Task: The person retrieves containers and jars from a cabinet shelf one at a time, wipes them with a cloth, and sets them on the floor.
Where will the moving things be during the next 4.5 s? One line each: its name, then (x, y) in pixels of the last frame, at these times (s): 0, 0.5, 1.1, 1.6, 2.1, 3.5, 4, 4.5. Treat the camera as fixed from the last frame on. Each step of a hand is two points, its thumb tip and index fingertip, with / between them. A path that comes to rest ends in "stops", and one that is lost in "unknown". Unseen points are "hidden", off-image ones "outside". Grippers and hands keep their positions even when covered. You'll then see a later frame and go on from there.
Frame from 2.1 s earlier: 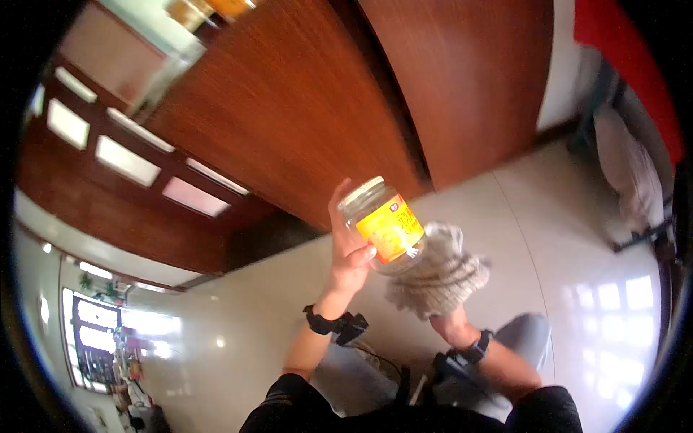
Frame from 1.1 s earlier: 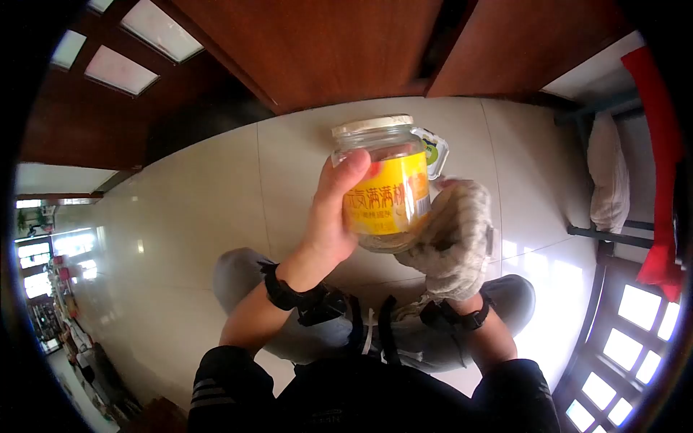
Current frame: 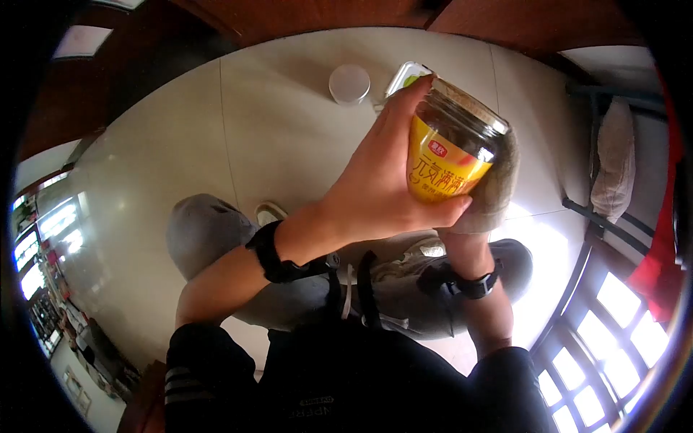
glass jar with yellow label: (453, 146) (458, 166) (431, 137) (442, 171) (437, 200) (453, 145) (442, 153) (415, 136)
striped beige cloth: (494, 189) (487, 208) (478, 199) (495, 166) (477, 156) (477, 208) (484, 205) (444, 198)
left hand: (454, 202)/(441, 82) (453, 218)/(444, 99) (464, 217)/(430, 87) (437, 205)/(459, 116) (419, 208)/(446, 146) (457, 200)/(439, 63) (450, 202)/(433, 106) (390, 110)/(413, 99)
right hand: (494, 167)/(497, 125) (496, 165)/(466, 131) (416, 199)/(442, 149) (440, 175)/(460, 126) (451, 158)/(455, 123) (439, 165)/(462, 132) (410, 181)/(473, 121) (391, 241)/(402, 195)

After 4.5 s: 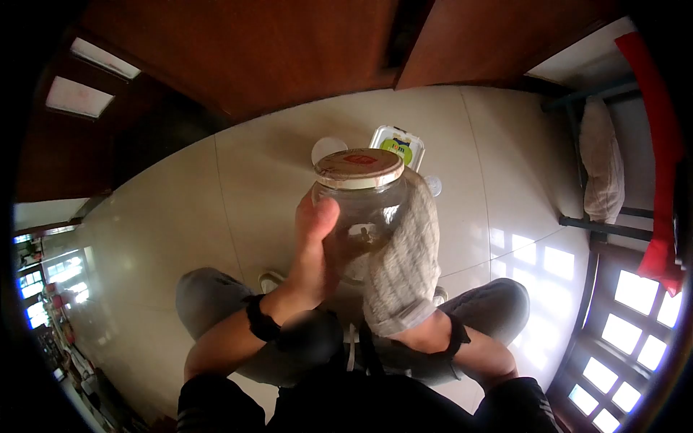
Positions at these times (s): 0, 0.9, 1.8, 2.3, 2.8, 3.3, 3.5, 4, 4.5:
glass jar with yellow label: (360, 211) (375, 222) (321, 191) (380, 206) (372, 205) (474, 121) (475, 134) (474, 155) (467, 154)
striped beige cloth: (405, 258) (426, 260) (388, 258) (448, 231) (457, 245) (520, 232) (523, 228) (532, 246) (523, 238)
left hand: (325, 198)/(362, 174) (357, 237)/(369, 181) (319, 213)/(305, 157) (411, 251)/(383, 147) (439, 250)/(421, 160) (503, 207)/(545, 179) (547, 227)/(570, 209) (500, 171)/(510, 157) (495, 170)/(502, 158)
right hand: (362, 302)/(363, 261) (374, 307)/(369, 270) (392, 273)/(364, 247) (454, 209)/(429, 201) (465, 228)/(449, 215) (526, 253)/(515, 229) (538, 255)/(527, 230) (557, 263)/(544, 235) (562, 272)/(547, 238)

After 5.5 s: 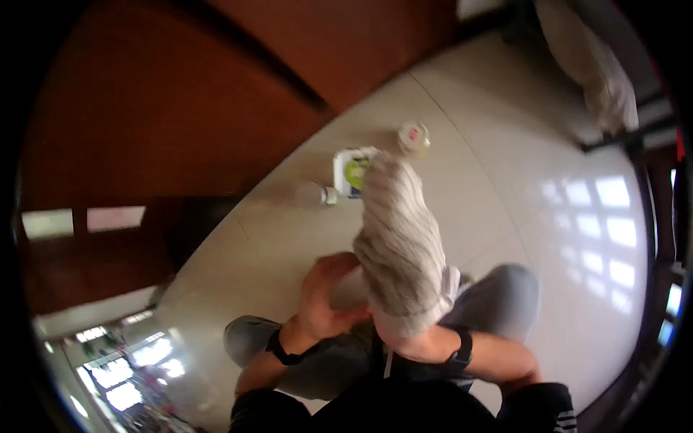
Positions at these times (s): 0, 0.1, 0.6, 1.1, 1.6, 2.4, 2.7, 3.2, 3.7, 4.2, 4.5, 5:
striped beige cloth: (401, 247) (379, 262) (304, 260) (255, 252) (260, 241) (347, 217) (359, 213) (365, 216) (371, 192) (379, 199) (376, 195) (352, 227)
left hand: (372, 301)/(357, 263) (361, 310)/(349, 288) (263, 293)/(252, 276) (236, 285)/(228, 275) (363, 272)/(366, 236) unknown
right hand: (374, 279)/(373, 244) (359, 287)/(359, 250) (303, 263)/(297, 251) (263, 279)/(261, 252) (309, 250)/(276, 239) (346, 162)/(300, 151) (351, 151)/(299, 141) (322, 158)/(290, 144) (308, 188)/(308, 164) (321, 187)/(318, 171) (330, 185)/(327, 175) (346, 197)/(318, 199)

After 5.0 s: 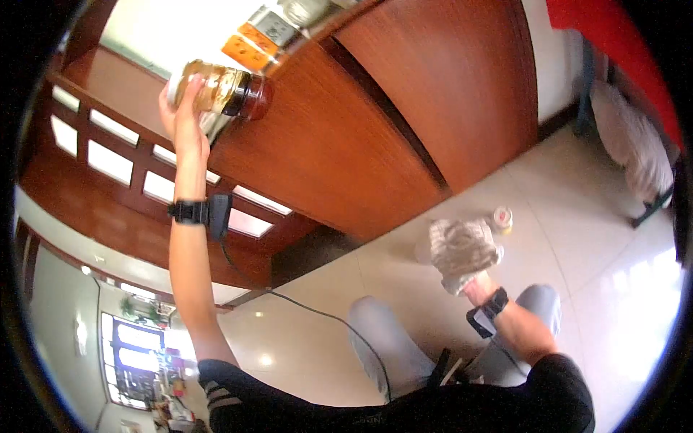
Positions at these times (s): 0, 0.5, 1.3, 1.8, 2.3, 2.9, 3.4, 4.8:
striped beige cloth: (463, 252) (447, 282) (432, 243) (437, 229) (440, 224) (443, 218) (433, 237) (441, 236)
amber honey jar with white lid: (223, 91) (421, 258) (430, 289) (432, 257) (391, 226) (428, 240) (433, 267) (432, 268)
left hand: (196, 79)/(179, 76) (426, 264)/(390, 235) (419, 301)/(388, 261) (423, 275)/(398, 229) (389, 243)/(366, 209) (426, 257)/(396, 217) (433, 272)/(411, 230) (427, 273)/(403, 236)
right hand: (463, 237)/(450, 236) (457, 260)/(446, 265) (436, 268)/(432, 262) (435, 264)/(437, 251) (427, 258)/(432, 242) (431, 238)/(441, 212) (426, 246)/(433, 222) (433, 247)/(446, 226)

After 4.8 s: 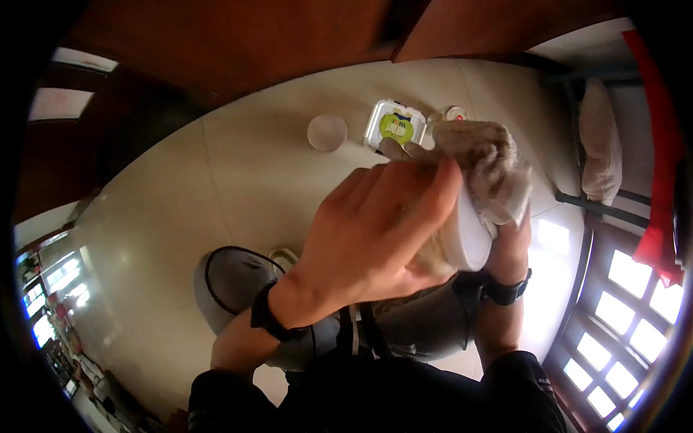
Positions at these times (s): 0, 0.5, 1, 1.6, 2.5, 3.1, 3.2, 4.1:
striped beige cloth: (485, 168) (491, 191) (507, 220) (505, 192) (509, 198) (469, 209) (463, 211) (519, 208)
amber honey jar with white lid: (449, 229) (427, 210) (428, 197) (435, 209) (437, 207) (421, 187) (419, 187) (460, 207)
left hand: (456, 252)/(461, 160) (433, 240)/(435, 133) (429, 233)/(418, 124) (435, 226)/(451, 148) (457, 286)/(407, 120) (454, 233)/(369, 108) (456, 228)/(360, 98) (483, 270)/(429, 119)
right hand: (474, 191)/(484, 144) (466, 250)/(494, 176) (477, 235)/(503, 175) (482, 202)/(503, 148) (442, 228)/(463, 183) (457, 186)/(409, 167) (469, 186)/(418, 161) (433, 251)/(473, 191)

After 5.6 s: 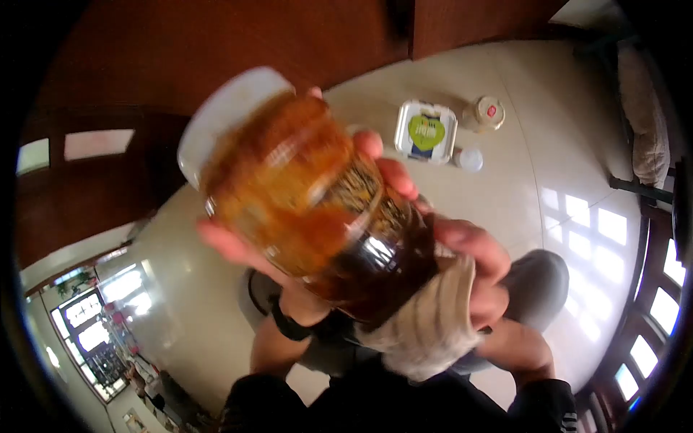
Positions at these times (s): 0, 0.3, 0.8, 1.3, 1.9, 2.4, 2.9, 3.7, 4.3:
striped beige cloth: (428, 323) (442, 232) (475, 220) (445, 232) (457, 237) (484, 186) (536, 192) (438, 168) (431, 156)
amber honey jar with white lid: (309, 200) (349, 181) (382, 211) (361, 238) (363, 240) (328, 210) (427, 233) (353, 204) (406, 261)
left hand: (190, 228)/(325, 83) (319, 247)/(344, 128) (424, 297)/(363, 128) (434, 347)/(382, 146) (380, 332)/(348, 142) (323, 285)/(290, 139) (431, 307)/(408, 190) (306, 303)/(309, 102) (364, 355)/(375, 230)
right hand: (416, 300)/(435, 286) (449, 214)/(417, 182) (476, 211)/(457, 169) (448, 194)/(414, 171) (465, 190)/(431, 184) (536, 171)/(500, 142) (588, 209)/(542, 155) (522, 156)/(487, 145) (451, 176)/(420, 198)

